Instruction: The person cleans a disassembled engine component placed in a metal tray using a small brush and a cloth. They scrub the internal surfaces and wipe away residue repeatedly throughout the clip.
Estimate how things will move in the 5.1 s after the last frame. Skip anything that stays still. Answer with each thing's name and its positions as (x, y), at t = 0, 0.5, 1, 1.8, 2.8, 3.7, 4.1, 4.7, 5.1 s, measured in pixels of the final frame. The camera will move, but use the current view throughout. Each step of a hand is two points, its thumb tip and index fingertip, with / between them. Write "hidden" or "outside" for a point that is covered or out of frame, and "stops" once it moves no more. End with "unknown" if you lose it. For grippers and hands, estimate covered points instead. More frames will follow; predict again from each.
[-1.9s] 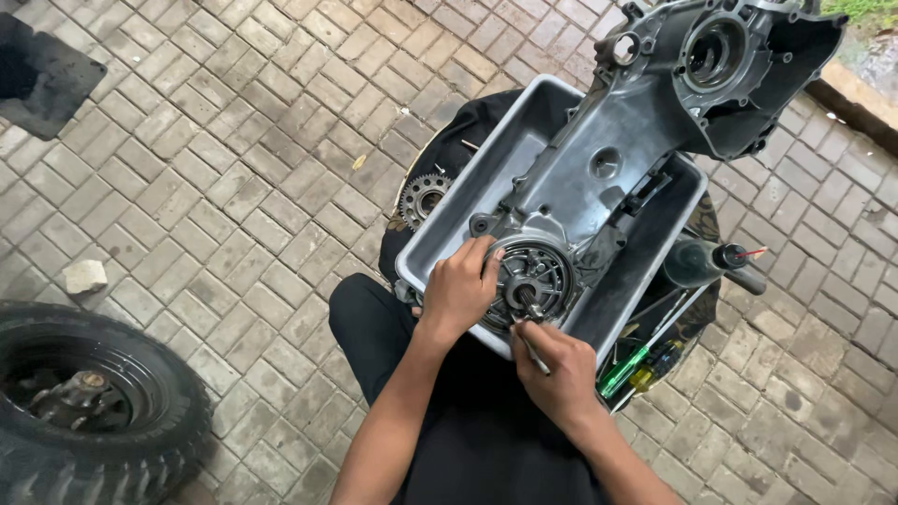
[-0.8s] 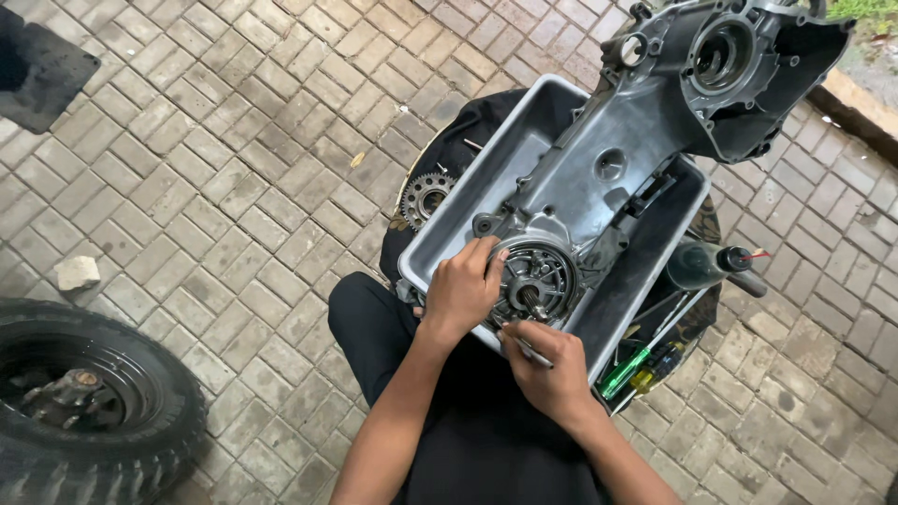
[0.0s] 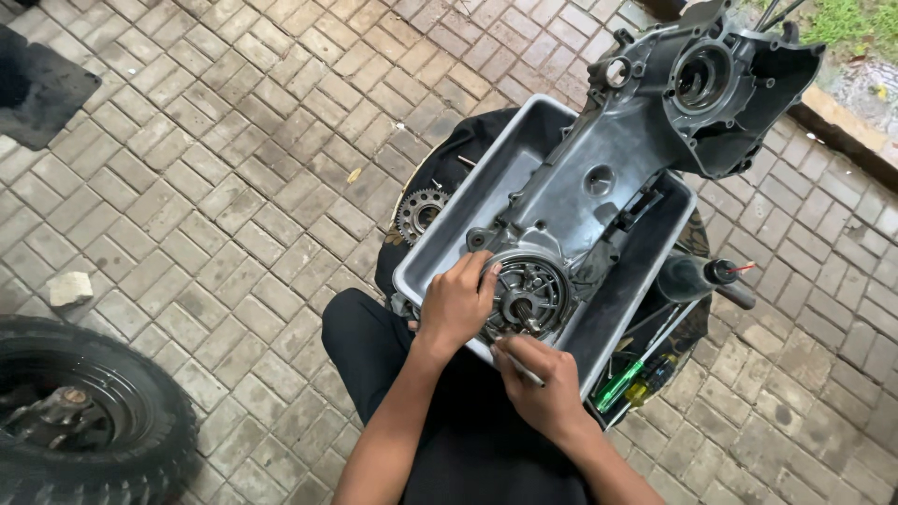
small brush with gray handle: (516, 363) (521, 364) (546, 374) (583, 323) (569, 333) (585, 321) (583, 318) (576, 320) (576, 324)
right hand: (497, 350)/(497, 352) (503, 354)/(502, 349) (521, 361)/(523, 358) (565, 315)/(560, 311) (548, 320)/(548, 322) (564, 314)/(562, 313) stops

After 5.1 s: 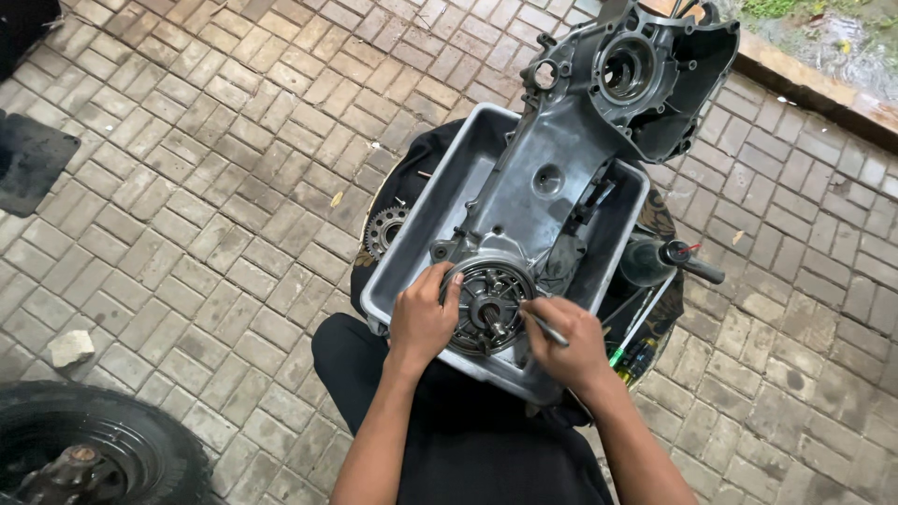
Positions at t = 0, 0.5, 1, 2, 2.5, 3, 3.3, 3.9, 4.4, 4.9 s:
small brush with gray handle: (540, 323) (548, 319) (554, 329) (530, 342) (555, 325) (543, 316) (542, 320) (543, 316) (537, 323) (544, 324)
right hand: (522, 317)/(520, 315) (531, 309)/(533, 310) (532, 311)/(530, 311) (517, 317)/(527, 316) (530, 302)/(538, 314) (528, 292)/(535, 307) (526, 294)/(533, 304) (521, 291)/(530, 302) (508, 298)/(529, 297) (527, 309)/(527, 310)

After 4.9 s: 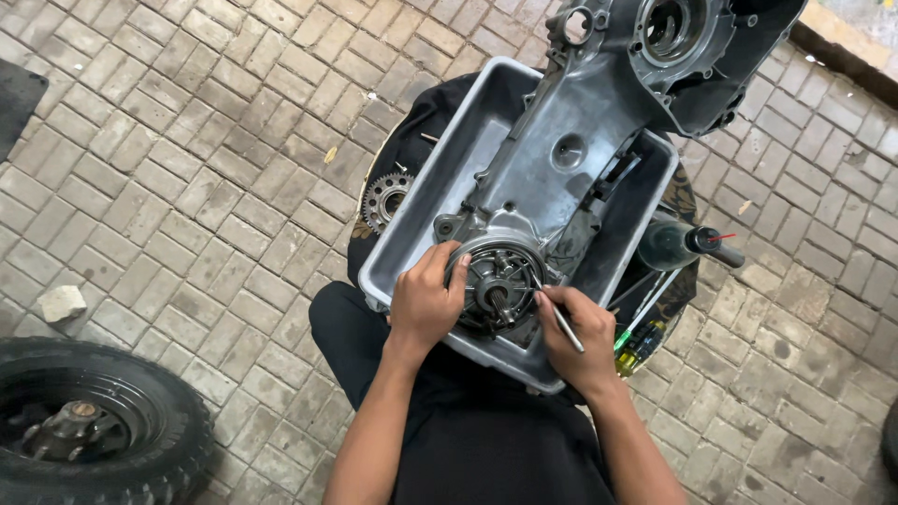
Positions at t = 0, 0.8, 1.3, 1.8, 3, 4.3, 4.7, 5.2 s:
small brush with gray handle: (556, 311) (561, 312) (561, 301) (565, 299) (562, 302) (564, 297) (563, 290) (555, 296)
right hand: (539, 294)/(539, 295) (545, 303)/(550, 311) (542, 285)/(545, 295) (543, 289)/(548, 297) (543, 289)/(545, 296) (533, 270)/(533, 270) stops

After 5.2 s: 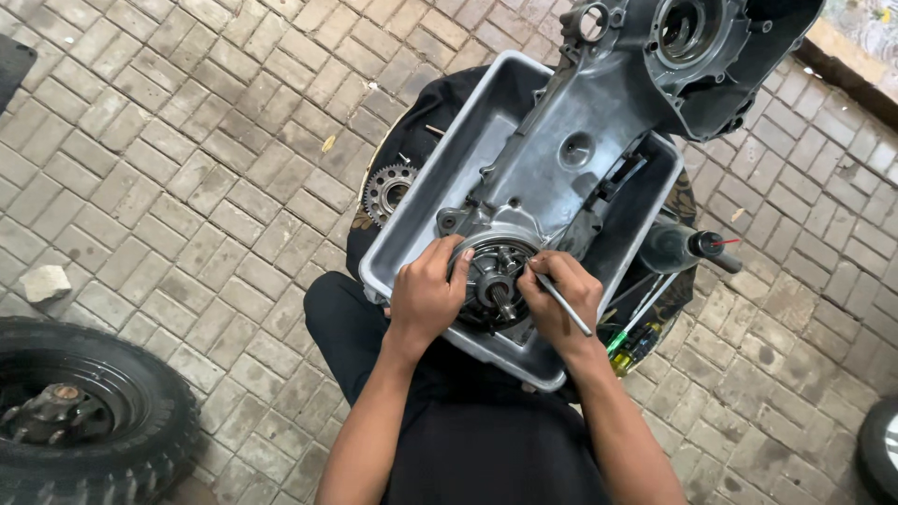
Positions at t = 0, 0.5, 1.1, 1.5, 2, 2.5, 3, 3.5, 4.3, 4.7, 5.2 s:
small brush with gray handle: (556, 295) (552, 299) (553, 295) (554, 286) (556, 304) (563, 294) (570, 297) (562, 299) (571, 288) (572, 287) (562, 281)
right hand: (531, 264)/(532, 270) (529, 262)/(532, 270) (528, 269)/(530, 269) (524, 263)/(533, 267) (535, 288)/(544, 295) (539, 271)/(547, 283) (539, 279)/(550, 288) (535, 282)/(547, 290) (544, 275)/(560, 285) (544, 279)/(558, 287) (535, 272)/(549, 281)

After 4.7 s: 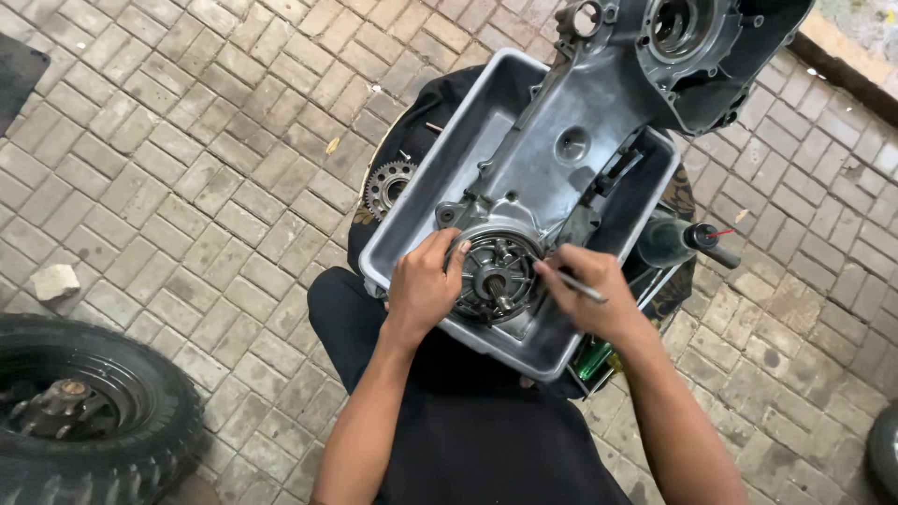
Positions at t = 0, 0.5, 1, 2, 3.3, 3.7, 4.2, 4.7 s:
small brush with gray handle: (567, 279) (557, 274) (609, 279) (584, 294) (544, 278) (532, 287) (543, 282) (562, 278)
right hand: (539, 272)/(553, 279) (531, 265)/(544, 273) (585, 268)/(591, 278) (555, 273)/(560, 283) (526, 279)/(531, 279) (514, 280)/(519, 282) (520, 273)/(521, 275) (532, 271)/(532, 273)

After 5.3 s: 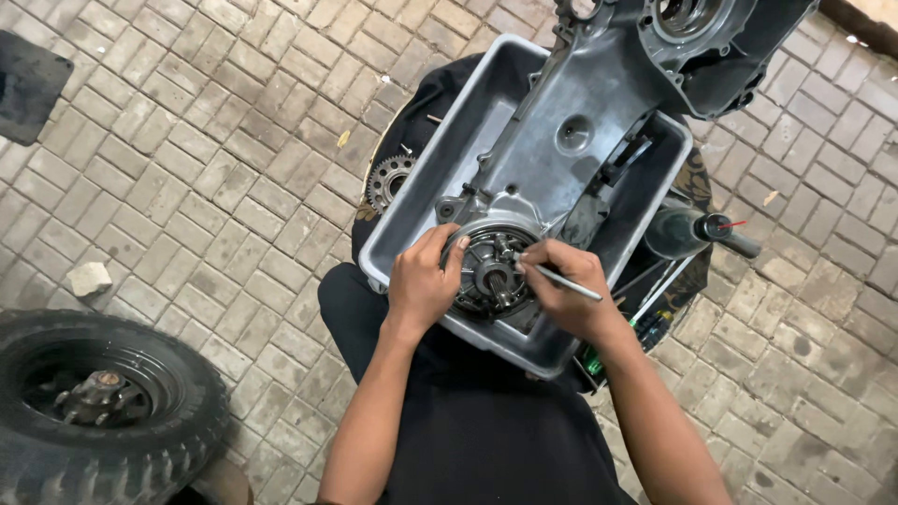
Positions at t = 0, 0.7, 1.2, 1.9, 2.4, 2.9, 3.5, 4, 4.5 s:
small brush with gray handle: (553, 276) (552, 283) (560, 278) (573, 271) (565, 276) (545, 275) (562, 263) (556, 265) (552, 268)
right hand: (521, 263)/(520, 266) (519, 277)/(522, 277) (526, 277)/(525, 276) (539, 266)/(540, 263) (535, 273)/(530, 274) (518, 265)/(518, 271) (538, 257)/(537, 269) (530, 264)/(532, 271) (532, 270)/(533, 271)

